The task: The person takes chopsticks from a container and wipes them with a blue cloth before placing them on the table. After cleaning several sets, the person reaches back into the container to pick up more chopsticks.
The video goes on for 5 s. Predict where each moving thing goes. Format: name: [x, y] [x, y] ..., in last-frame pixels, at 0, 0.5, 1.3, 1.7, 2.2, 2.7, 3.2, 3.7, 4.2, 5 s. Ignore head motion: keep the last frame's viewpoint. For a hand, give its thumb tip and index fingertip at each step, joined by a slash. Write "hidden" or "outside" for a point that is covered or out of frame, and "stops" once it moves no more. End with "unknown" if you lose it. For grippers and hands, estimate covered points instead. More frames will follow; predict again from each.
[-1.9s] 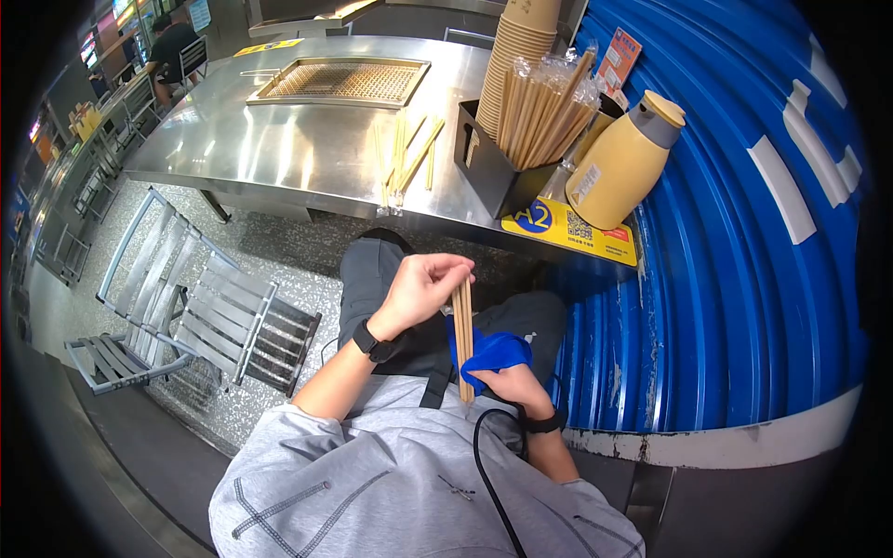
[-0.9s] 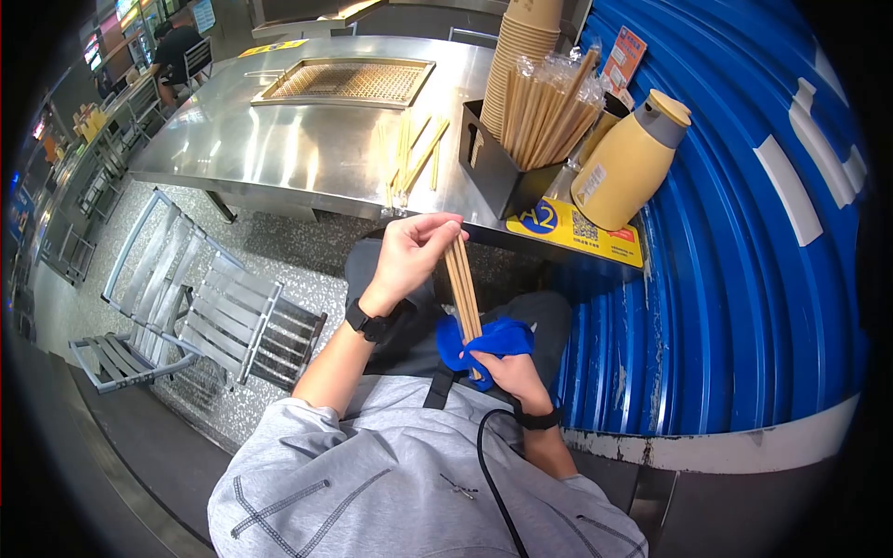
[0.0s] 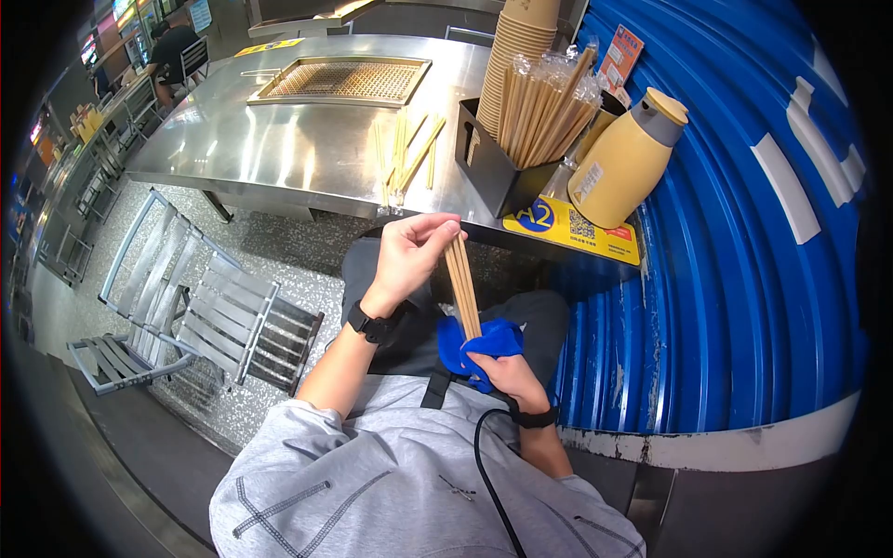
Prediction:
blue cloth: [484, 343] [509, 291] [483, 329] [483, 314] [483, 324] [517, 300] [551, 303] [543, 301] [562, 301] [570, 308]
bundle of wrapped wooden chopsticks: [463, 296] [479, 333] [464, 302] [464, 296] [485, 277] [502, 260] [542, 288] [557, 292] [542, 296] [549, 300]
left hand: [454, 227]/[459, 221] [490, 267]/[496, 261] [460, 238]/[467, 237] [459, 239]/[464, 232] [485, 278]/[503, 274] [492, 282]/[496, 283] [496, 296]/[490, 311] [504, 299]/[487, 319] [499, 296]/[481, 321] [505, 304]/[487, 326]
right hand: [467, 353]/[463, 346] [477, 295]/[475, 287] [462, 327]/[458, 325] [459, 317]/[455, 317] [481, 310]/[468, 313] [513, 294]/[515, 265] [576, 280]/[566, 265] [575, 275]/[549, 289] [598, 276]/[578, 264] [604, 277]/[580, 274]

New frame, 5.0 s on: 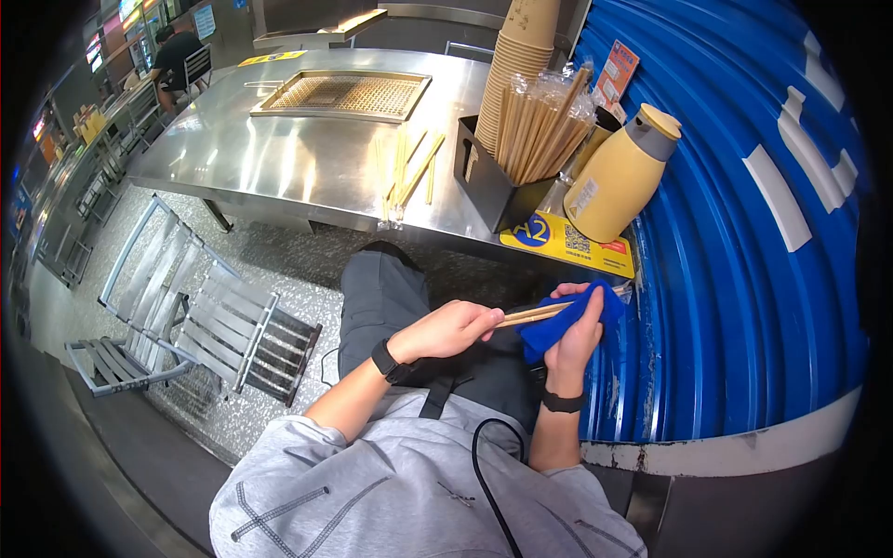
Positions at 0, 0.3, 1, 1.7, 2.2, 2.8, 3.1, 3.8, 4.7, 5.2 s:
blue cloth: [565, 319] [533, 322] [551, 320] [528, 318] [532, 316] [530, 321] [546, 319] [531, 320] [538, 308] [496, 312]
bundle of wrapped wooden chopsticks: [544, 312] [550, 306] [550, 307] [558, 301] [559, 297] [566, 303] [550, 306] [555, 301] [538, 298] [473, 324]
left hand: [501, 316]/[484, 338] [506, 313]/[492, 333] [503, 314]/[491, 333] [495, 316]/[508, 312] [502, 315]/[510, 309] [509, 319]/[515, 316] [504, 322]/[511, 317] [507, 321]/[515, 311] [492, 318]/[498, 313] [488, 288]/[497, 270]
right hand: [598, 289]/[574, 286] [551, 298]/[526, 296] [575, 295]/[552, 288] [551, 296]/[528, 287] [552, 290]/[528, 282] [550, 297]/[522, 295] [580, 292]/[557, 291] [560, 293]/[533, 293] [569, 280]/[544, 283] [458, 320]/[460, 300]

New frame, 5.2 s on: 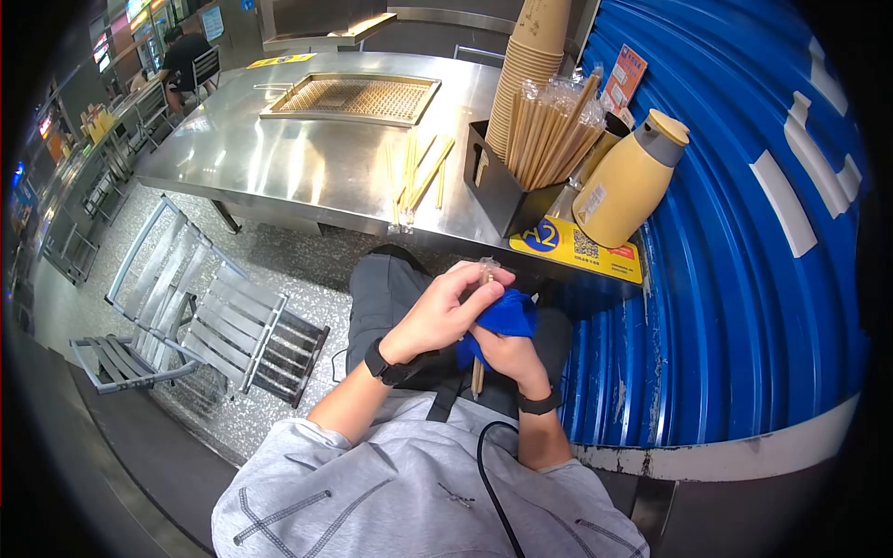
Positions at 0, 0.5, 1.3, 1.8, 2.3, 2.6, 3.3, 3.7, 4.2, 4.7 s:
blue cloth: [505, 317] [488, 346] [489, 342] [498, 342] [505, 344] [498, 348] [559, 287] [535, 280] [521, 292] [501, 295]
bundle of wrapped wooden chopsticks: [483, 328] [449, 297] [448, 273] [418, 184] hidden hidden hidden hidden hidden hidden
pair of wrapped wooden chopsticks: [573, 119] [573, 119] [573, 119] [573, 119] [575, 121] [576, 123] [576, 276] [523, 231] [533, 245] [556, 283]
left hand: [498, 292]/[507, 275] [426, 230]/[444, 240] [420, 232]/[435, 218] [429, 194]/[429, 198] [528, 173]/[518, 153] [547, 168]/[538, 156] [526, 301]/[534, 285] [490, 279]/[487, 263] [483, 290]/[479, 276] [480, 303]/[485, 298]
right hand: [467, 324]/[469, 304] [456, 351]/[458, 348] [470, 340]/[470, 333] [485, 328]/[481, 332] [499, 329]/[489, 337] [498, 329]/[492, 337] [616, 305]/[583, 248] [506, 277]/[520, 229] [514, 290]/[514, 263] [520, 286]/[519, 275]

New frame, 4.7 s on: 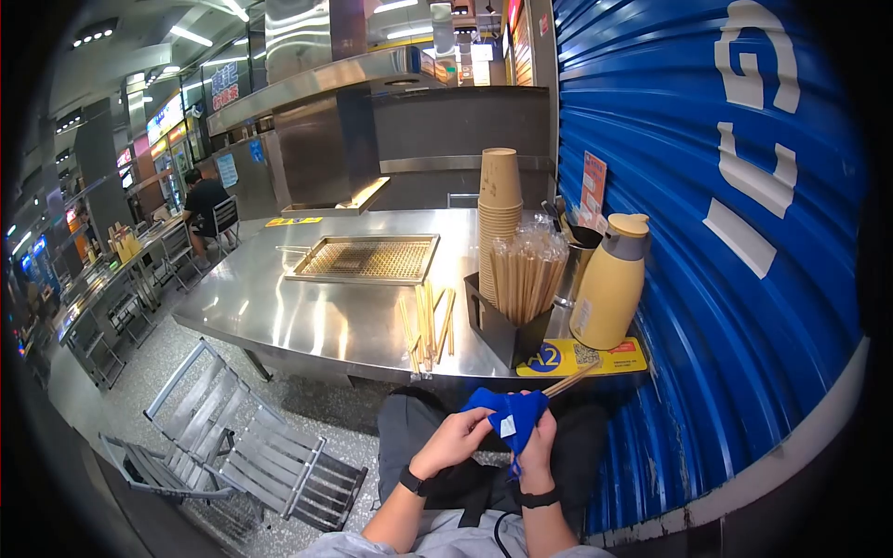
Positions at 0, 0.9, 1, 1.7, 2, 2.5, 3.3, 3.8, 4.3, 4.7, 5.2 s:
blue cloth: [509, 414] [534, 415] [565, 411] [550, 414] [495, 444] [480, 470] [524, 431] [479, 447] [470, 446] [537, 422] [478, 441]
pair of wrapped wooden chopsticks: [548, 393] [541, 420] [534, 428] [540, 422] [494, 427] [438, 419] [387, 398] [461, 423] [448, 408] [436, 401] [458, 410]
left hand: [492, 424]/[497, 419] [504, 436]/[502, 443] [500, 435]/[492, 447] [493, 435]/[493, 438] [482, 417]/[483, 399] [399, 387]/[407, 389] [348, 388]/[358, 382] [465, 409]/[470, 402] [438, 398]/[446, 395] [420, 396]/[424, 386] [466, 408]/[467, 399]
right hand: [523, 404]/[522, 395] [574, 400]/[566, 396] [594, 397]/[588, 389] [576, 398]/[570, 392] [498, 430]/[495, 419] [484, 456]/[479, 450] [532, 412]/[525, 407] [485, 428]/[478, 417] [484, 432]/[476, 424] [563, 394]/[558, 379] [479, 441]/[481, 422]

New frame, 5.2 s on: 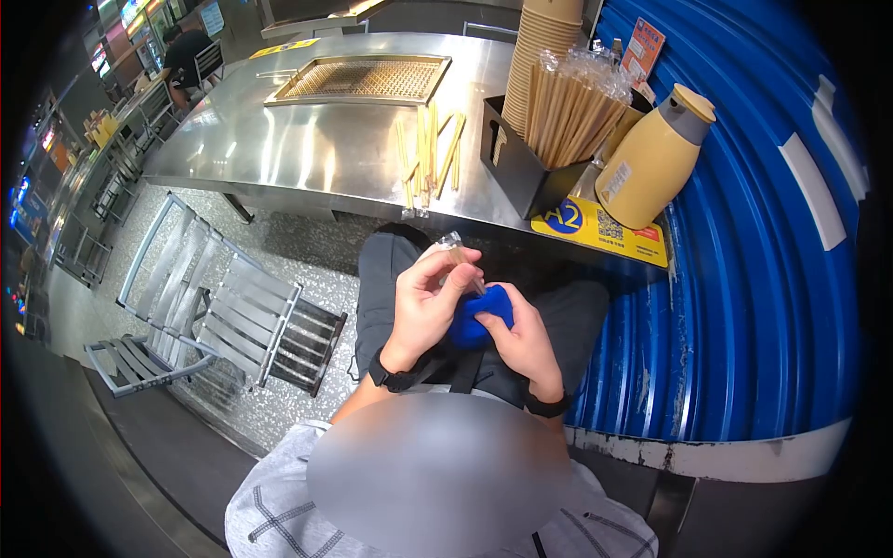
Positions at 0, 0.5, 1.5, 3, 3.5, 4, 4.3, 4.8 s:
blue cloth: [480, 312] [546, 260] [600, 281] [589, 284] [588, 282] [584, 286] [579, 286] [593, 275]
pair of wrapped wooden chopsticks: [467, 275] [578, 275] [399, 169] hidden hidden hidden hidden hidden
bundle of wrapped wooden chopsticks: hidden hidden hidden [540, 74] [522, 50] [523, 44] [531, 34] [570, 191]
left hand: [474, 270]/[477, 256] [509, 310]/[501, 294] [376, 218]/[387, 226] [548, 82]/[534, 71] [537, 46]/[526, 28] [532, 34]/[523, 26] [545, 20]/[536, 11] [584, 188]/[578, 157]
right hand: [482, 312]/[487, 287] [580, 275]/[571, 251] [642, 292]/[632, 269] [626, 286]/[613, 266] [626, 287]/[610, 264] [625, 287]/[604, 269] [620, 287]/[600, 268] [607, 297]/[591, 263]

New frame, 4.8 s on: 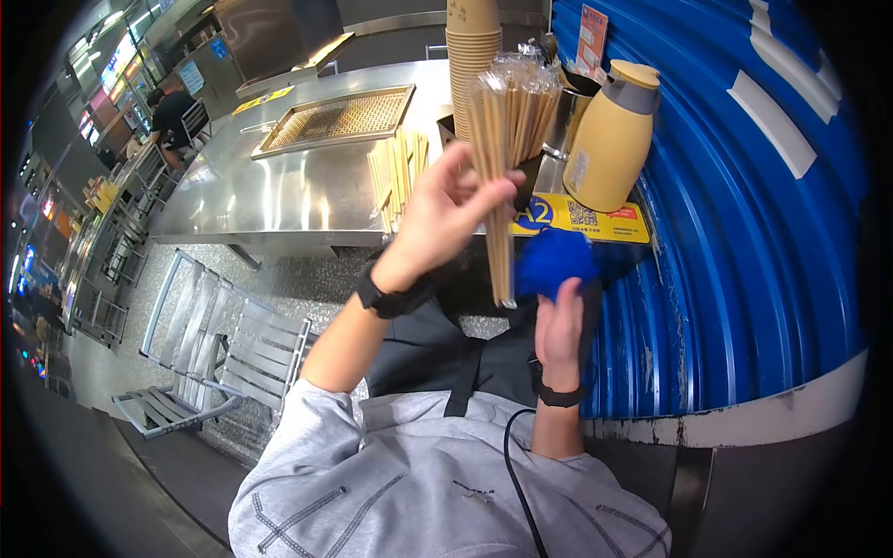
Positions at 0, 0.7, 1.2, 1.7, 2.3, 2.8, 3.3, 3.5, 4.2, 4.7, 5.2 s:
blue cloth: [554, 262] [519, 276] [509, 269] [506, 269] [501, 286] [555, 273] [527, 290] [574, 278] [502, 299] [507, 294] [456, 327]
bundle of wrapped wooden chopsticks: [495, 188] [544, 228] [519, 216] [510, 230] [523, 256] [531, 281] [527, 270] [529, 282] [519, 257] [519, 247] [440, 246]
left hand: [505, 182]/[499, 156] [493, 307]/[486, 300] [486, 294]/[487, 291] [478, 293]/[480, 286] [483, 305]/[477, 315] [471, 311]/[461, 329] [465, 307]/[457, 327] [466, 309]/[457, 334] [460, 294]/[454, 330] [470, 299]/[472, 326] [438, 267]/[453, 269]
right hand: [569, 280]/[552, 251] [522, 271]/[524, 263] [504, 275]/[507, 258] [546, 274]/[514, 253] [507, 279]/[498, 271] [574, 259]/[559, 258] [550, 264]/[539, 261] [592, 263]/[580, 252] [533, 276]/[507, 279] [527, 276]/[506, 277] [455, 311]/[452, 319]

